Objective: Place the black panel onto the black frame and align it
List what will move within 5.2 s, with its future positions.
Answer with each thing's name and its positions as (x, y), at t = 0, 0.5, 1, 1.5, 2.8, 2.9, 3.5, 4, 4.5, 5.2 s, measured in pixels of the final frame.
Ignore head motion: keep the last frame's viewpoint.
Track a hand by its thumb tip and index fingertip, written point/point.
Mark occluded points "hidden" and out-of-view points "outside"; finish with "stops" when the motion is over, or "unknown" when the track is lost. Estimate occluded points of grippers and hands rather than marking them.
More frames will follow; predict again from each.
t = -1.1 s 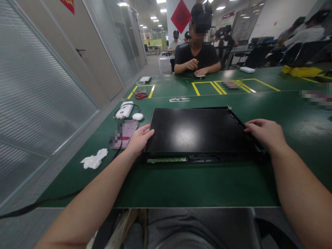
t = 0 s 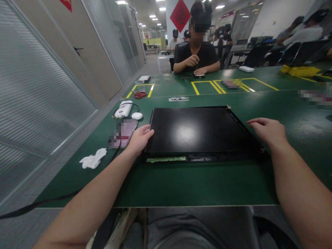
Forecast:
left hand: (157, 132)/(156, 126) (157, 132)/(157, 126) (154, 132)/(152, 127) (155, 135)/(154, 131) (155, 135)/(154, 129) (154, 135)/(154, 129) (156, 136)/(154, 129) (163, 142)/(158, 131) (162, 140)/(158, 132) (160, 139)/(154, 130)
right hand: (252, 125)/(247, 125) (245, 131)/(239, 128) (245, 132)/(239, 127) (244, 131)/(239, 127) (245, 133)/(239, 127) (245, 133)/(239, 127) (246, 132)/(240, 126) (241, 130)/(239, 128) (245, 133)/(239, 126) (244, 130)/(244, 127)

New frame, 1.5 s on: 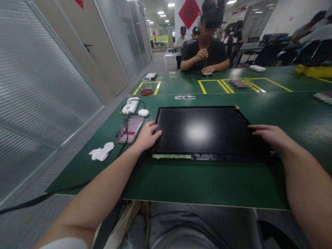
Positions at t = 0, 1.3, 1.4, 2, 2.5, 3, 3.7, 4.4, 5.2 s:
left hand: (160, 131)/(160, 128) (160, 131)/(159, 126) (160, 131)/(160, 126) (162, 132)/(160, 126) (169, 139)/(164, 128) (167, 137)/(164, 129) stops

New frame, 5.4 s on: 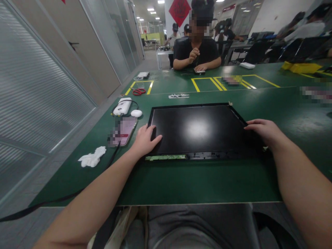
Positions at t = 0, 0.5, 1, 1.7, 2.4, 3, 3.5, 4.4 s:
left hand: (160, 136)/(155, 128) (156, 135)/(153, 124) (161, 145)/(160, 130) (163, 144)/(163, 133) (150, 133)/(153, 123) (148, 130)/(149, 118) (149, 131)/(150, 122) (152, 126)/(146, 118)
right hand: (243, 128)/(245, 125) (244, 129)/(245, 127) (244, 129)/(246, 127) (238, 124)/(244, 126) (238, 124)/(241, 124) (237, 124)/(238, 122) (235, 124)/(237, 122) (237, 125)/(234, 122)

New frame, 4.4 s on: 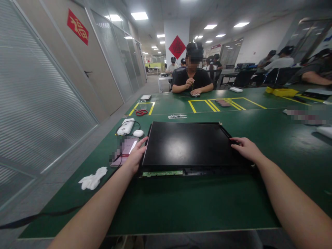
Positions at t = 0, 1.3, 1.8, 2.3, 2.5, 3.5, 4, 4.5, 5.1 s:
black flat display panel: (191, 142) (193, 139) (202, 137) (230, 127) (240, 123) (252, 128) (257, 130) (254, 129) (249, 126)
left hand: (153, 146)/(148, 138) (152, 146)/(151, 132) (148, 143)/(151, 134) (158, 150)/(159, 144) (159, 152)/(160, 146) (159, 155)/(161, 149) stops

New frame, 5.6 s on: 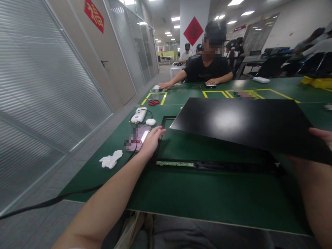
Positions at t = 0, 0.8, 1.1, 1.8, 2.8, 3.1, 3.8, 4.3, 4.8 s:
black flat display panel: (257, 122) (222, 125) (215, 118) (222, 109) (210, 128) (210, 131) stops
left hand: (162, 128)/(163, 127) (162, 130)/(156, 119) (158, 127)/(152, 115) (160, 128)/(156, 118) (166, 133)/(162, 127) (167, 134)/(164, 129) (167, 135)/(165, 130) stops

